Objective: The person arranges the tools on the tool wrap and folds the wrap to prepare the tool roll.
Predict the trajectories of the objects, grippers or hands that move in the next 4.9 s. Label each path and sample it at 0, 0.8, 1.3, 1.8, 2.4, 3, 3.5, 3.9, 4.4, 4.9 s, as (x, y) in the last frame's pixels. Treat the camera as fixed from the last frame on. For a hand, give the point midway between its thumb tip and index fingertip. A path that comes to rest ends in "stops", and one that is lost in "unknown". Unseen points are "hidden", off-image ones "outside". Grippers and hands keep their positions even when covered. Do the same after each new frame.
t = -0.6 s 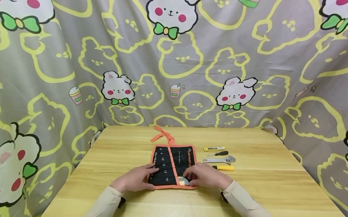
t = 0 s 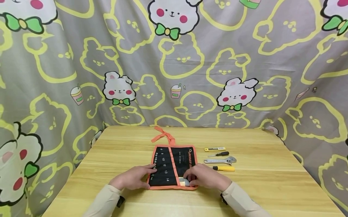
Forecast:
right hand: (186, 184) (185, 184) (185, 184) (195, 171) (217, 161) (229, 164) (230, 169) (229, 171) (228, 173) (226, 170)

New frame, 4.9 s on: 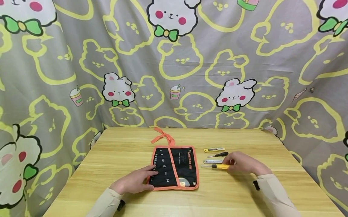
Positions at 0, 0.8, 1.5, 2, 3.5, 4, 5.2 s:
yellow-handled screwdriver: (220, 166) (212, 165) (208, 167) (203, 170) (191, 173) stops
right hand: (226, 170) (219, 166) (214, 168) (209, 171) (197, 174) (196, 175) (201, 174)

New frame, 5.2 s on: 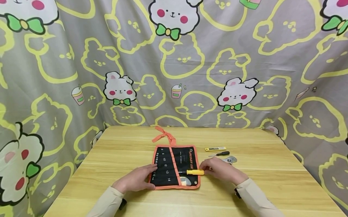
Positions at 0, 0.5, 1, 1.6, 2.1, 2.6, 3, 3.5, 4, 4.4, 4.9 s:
right hand: (202, 173) (200, 173) (199, 174) (196, 175) (198, 175) (197, 174) stops

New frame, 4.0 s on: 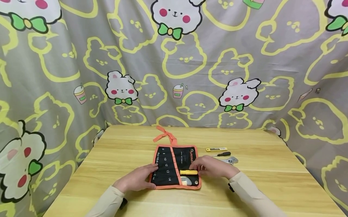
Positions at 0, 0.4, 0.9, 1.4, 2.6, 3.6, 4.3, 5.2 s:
right hand: (194, 173) (193, 173) (195, 173) (193, 172) (186, 173) (189, 171) (190, 172) (185, 173)

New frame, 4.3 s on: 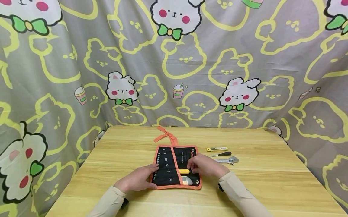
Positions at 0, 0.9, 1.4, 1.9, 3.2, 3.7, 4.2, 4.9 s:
right hand: (190, 172) (186, 172) (184, 172) (184, 172) (183, 172) (184, 170) (192, 162) (213, 150)

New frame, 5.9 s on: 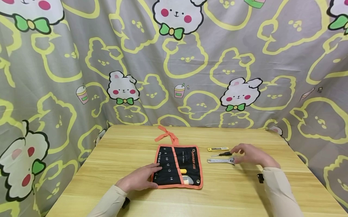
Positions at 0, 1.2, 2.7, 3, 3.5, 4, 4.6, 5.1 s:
silver adjustable wrench: (224, 161) (224, 161) (215, 154) (212, 155) (208, 158) (204, 159) (200, 161) (197, 162)
right hand: (233, 159) (231, 165) (222, 155) (220, 156) (216, 159) (212, 161) (208, 162) (205, 164)

